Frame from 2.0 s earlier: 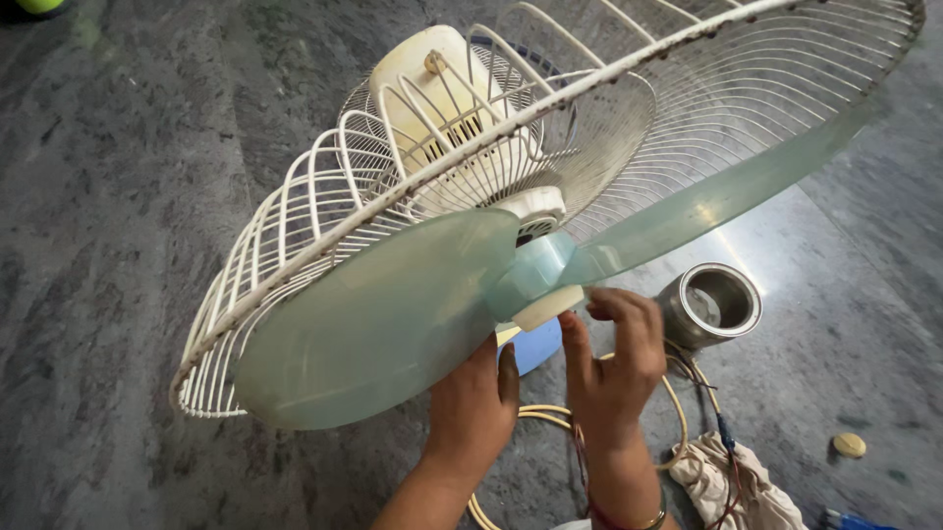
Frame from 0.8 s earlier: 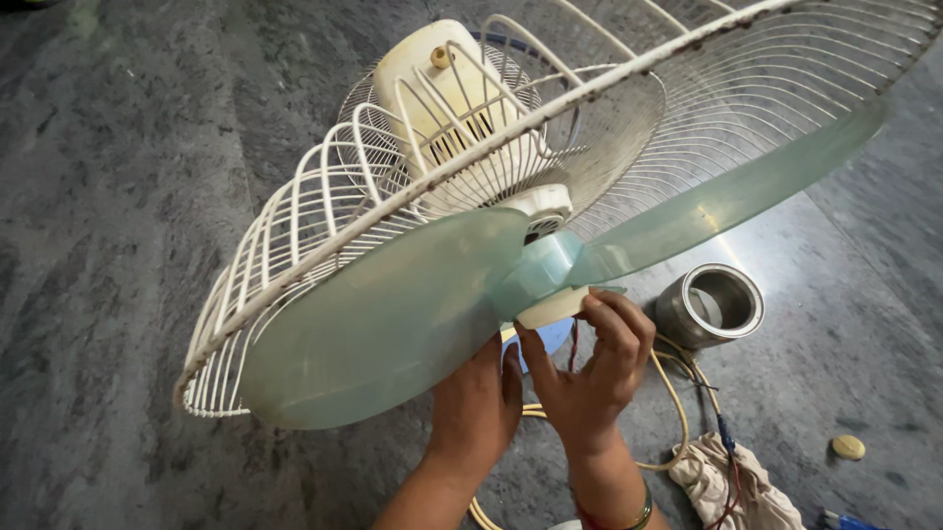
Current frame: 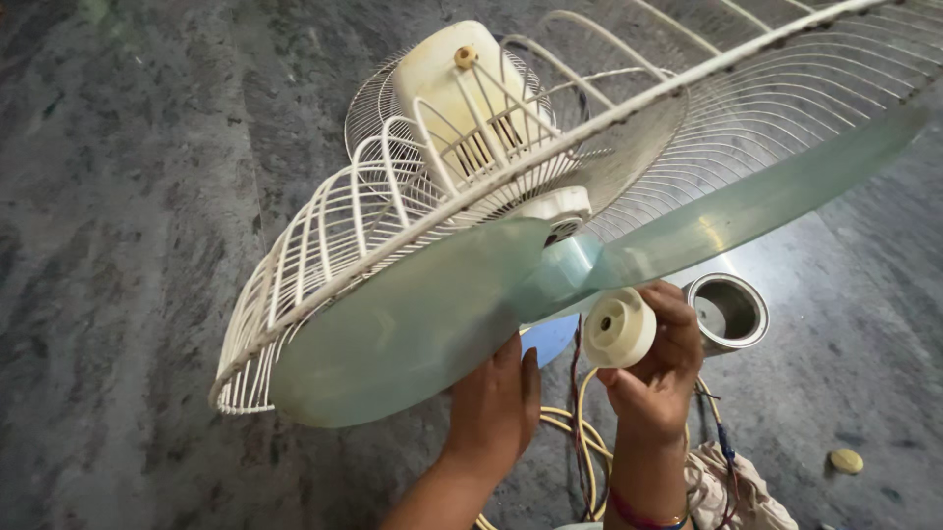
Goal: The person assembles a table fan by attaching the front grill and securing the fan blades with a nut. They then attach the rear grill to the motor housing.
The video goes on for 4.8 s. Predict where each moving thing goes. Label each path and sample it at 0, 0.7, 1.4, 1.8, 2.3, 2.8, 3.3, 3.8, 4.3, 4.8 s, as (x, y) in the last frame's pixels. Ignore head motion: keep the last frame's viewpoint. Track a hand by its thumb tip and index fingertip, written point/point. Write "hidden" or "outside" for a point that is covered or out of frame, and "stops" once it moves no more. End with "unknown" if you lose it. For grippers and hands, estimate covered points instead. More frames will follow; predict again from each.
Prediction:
cream plastic blade nut: (617, 328) (578, 318) (579, 319) (578, 307) (575, 308) stops
right hand: (606, 370)/(644, 295) (549, 334)/(620, 301) (553, 330)/(618, 309) (542, 327)/(614, 284) (540, 330)/(608, 298) (554, 341)/(631, 315) (555, 331)/(605, 308) (592, 314)/(632, 322) (582, 315)/(614, 302) (586, 313)/(630, 301)

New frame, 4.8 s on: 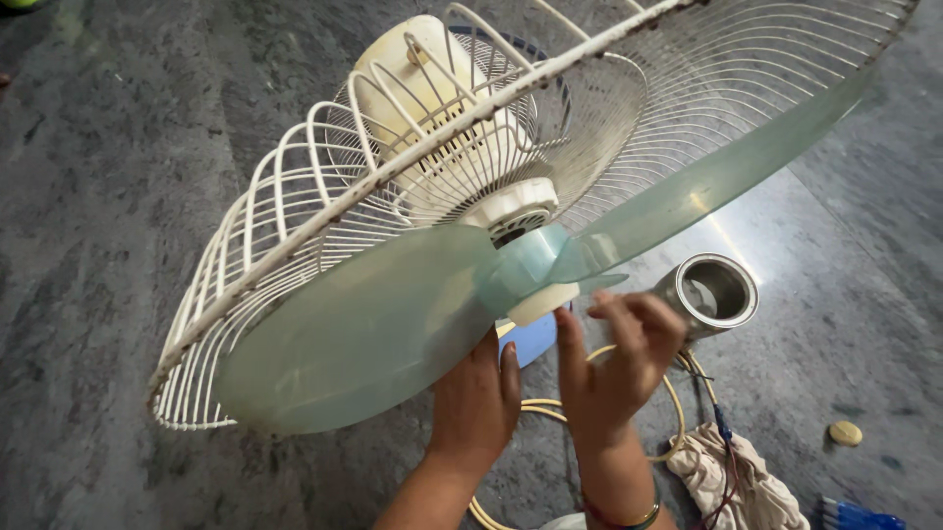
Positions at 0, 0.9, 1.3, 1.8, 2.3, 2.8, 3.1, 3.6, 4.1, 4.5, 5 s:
table fan with white rear grill: (500, 177) (500, 177) (500, 177) (500, 177) (500, 177) (500, 177) (500, 177) (500, 177) (500, 177) (500, 177) (532, 177)
left hand: (515, 350)/(490, 305) (515, 351)/(491, 307) (515, 350)/(491, 306) (513, 352)/(489, 307) (514, 351)/(489, 305) (513, 351)/(489, 307) (514, 351)/(489, 306) (511, 353)/(485, 308) (506, 361)/(480, 314) (483, 413)/(503, 377) (578, 57)/outside
right hand: (561, 304)/(602, 289) (562, 307)/(593, 288) (567, 313)/(616, 296) (554, 310)/(578, 294) (564, 310)/(602, 298) (553, 306)/(580, 288) (548, 309)/(578, 289) (552, 312)/(579, 292) (564, 304)/(611, 277) (537, 315)/(554, 294) (539, 312)/(584, 279)

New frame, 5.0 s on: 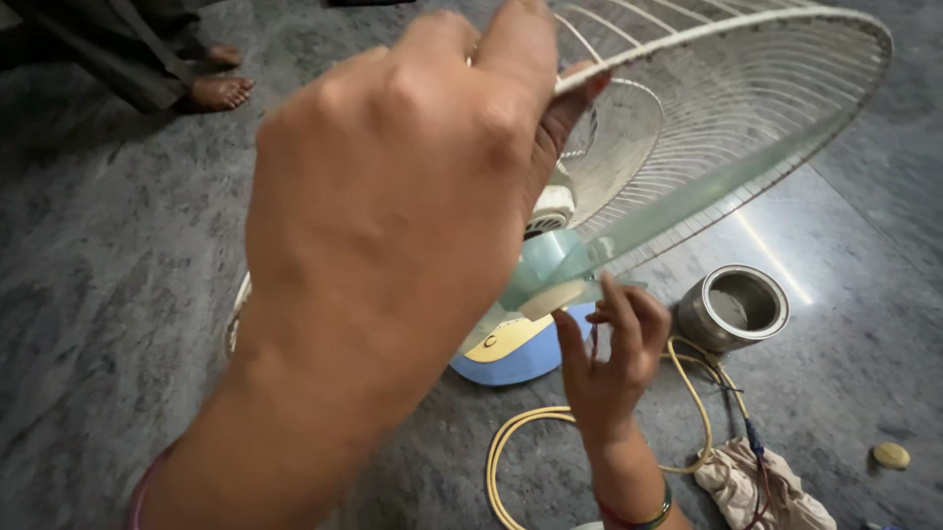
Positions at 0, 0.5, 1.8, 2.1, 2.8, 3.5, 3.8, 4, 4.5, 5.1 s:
cream plastic blade nut: (554, 299) (547, 300) (542, 302) (546, 297) (526, 300) (527, 298) (515, 307) (514, 310) (534, 308) (584, 287)
translucent green fan blades: (544, 266) (544, 266) (532, 271) (521, 269) stops
table fan with white rear grill: (551, 184) (544, 187) (503, 188) (503, 188) (503, 188) (503, 188) (503, 188) (503, 188) (503, 188) (515, 180)
left hand: (579, 83)/outside (525, 99)/(502, 40) (485, 320)/(495, 256) (374, 452)/(409, 362) outside/(112, 490) (149, 527)/(132, 475) outside/(122, 483) outside/(122, 479) (161, 519)/(156, 430) (306, 335)/(289, 269)
right hand: (559, 311)/(601, 279) (550, 315)/(581, 288) (548, 311)/(579, 291) (543, 309)/(573, 291) (531, 312)/(561, 303) (498, 342)/(491, 334) (551, 312)/(570, 298) (537, 317)/(534, 301) (511, 323)/(554, 305) (546, 312)/(617, 272)

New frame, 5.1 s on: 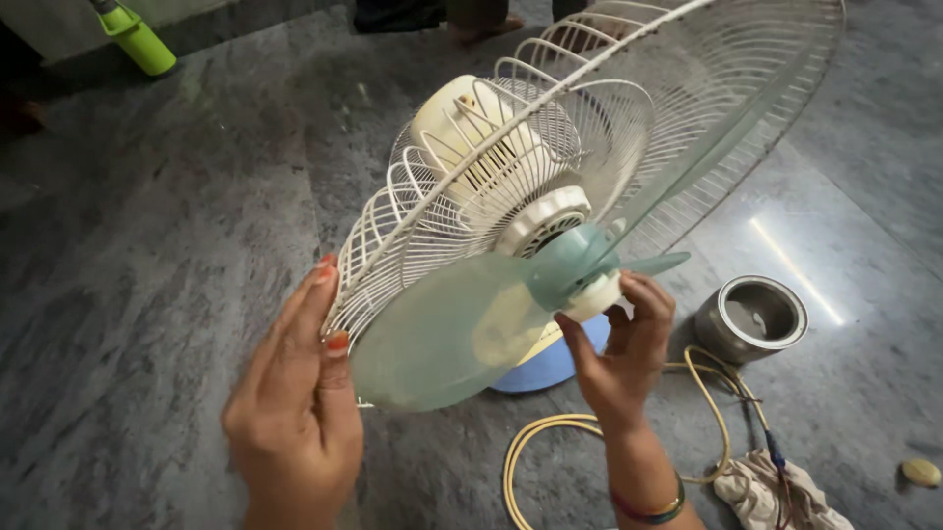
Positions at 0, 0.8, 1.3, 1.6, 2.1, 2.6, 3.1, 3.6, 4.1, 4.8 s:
cream plastic blade nut: (592, 296) (583, 299) (573, 301) (557, 303) stops
translucent green fan blades: (569, 266) (569, 266) (569, 266) (569, 266) (554, 273) (554, 271) (552, 267) (556, 263) (554, 264) (547, 263)
left hand: (335, 332)/(322, 274) (331, 347)/(332, 296) (325, 347)/(321, 294) (495, 400)/(476, 387) (512, 325)/(515, 262) (521, 331)/(532, 310) (532, 325)/(520, 294) (530, 326)/(517, 289) (532, 327)/(508, 285) (523, 327)/(506, 291)
right hand: (557, 320)/(623, 281) (556, 313)/(612, 276) (557, 327)/(582, 293) (548, 325)/(576, 290) (542, 325)/(598, 291) (544, 321)/(583, 301) (585, 308)/(620, 288) (566, 313)/(591, 295) (562, 319)/(595, 306) (564, 314)/(579, 299)

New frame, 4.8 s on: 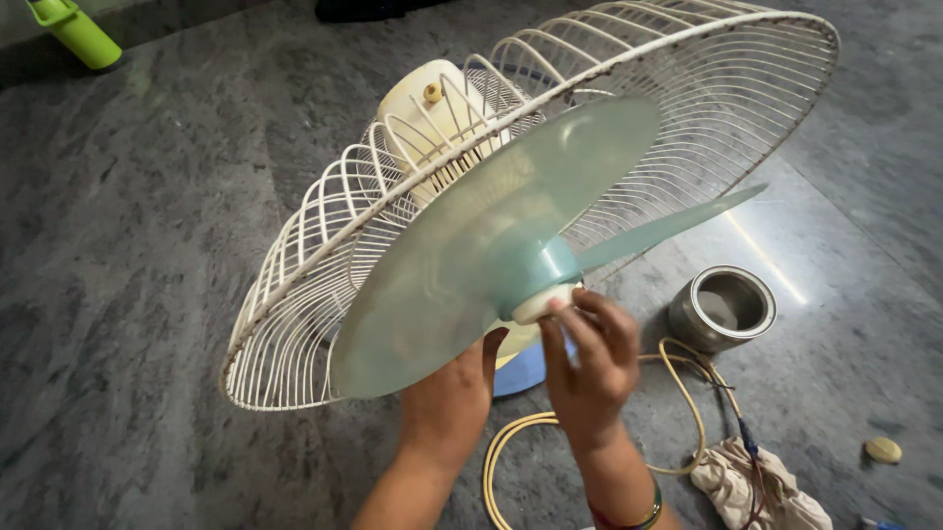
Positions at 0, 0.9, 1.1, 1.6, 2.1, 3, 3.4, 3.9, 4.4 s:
right hand: (546, 319)/(561, 305) (528, 321)/(567, 297) (533, 324)/(575, 314) (550, 312)/(573, 293) (548, 328)/(550, 315) (548, 321)/(558, 316) (547, 319)/(567, 306) (557, 317)/(585, 305) (542, 318)/(571, 294)

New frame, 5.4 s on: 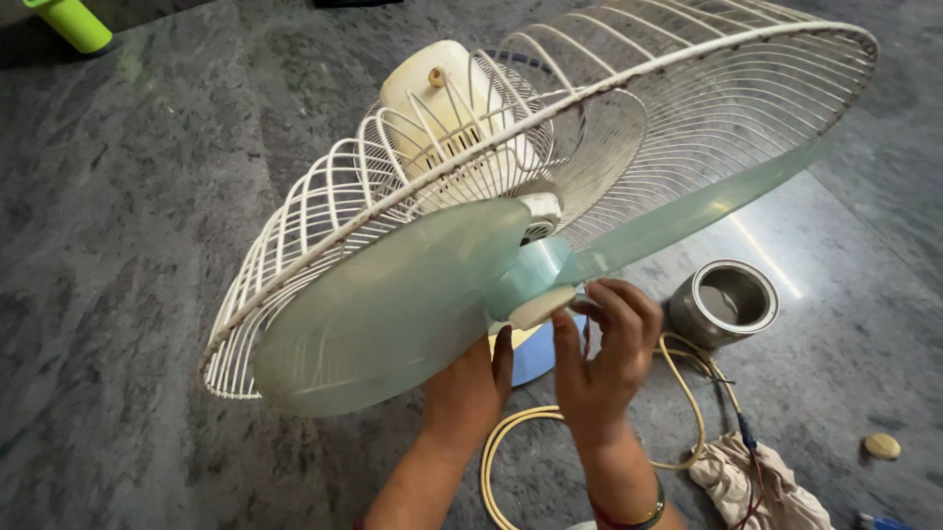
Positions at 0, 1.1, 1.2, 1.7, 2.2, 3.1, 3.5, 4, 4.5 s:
right hand: (561, 308)/(593, 286) (539, 323)/(567, 306) (566, 307)/(584, 290) (554, 310)/(579, 290) (509, 328)/(577, 305) (535, 317)/(572, 299) (509, 336)/(563, 299) (524, 337)/(568, 299) (516, 327)/(561, 307)

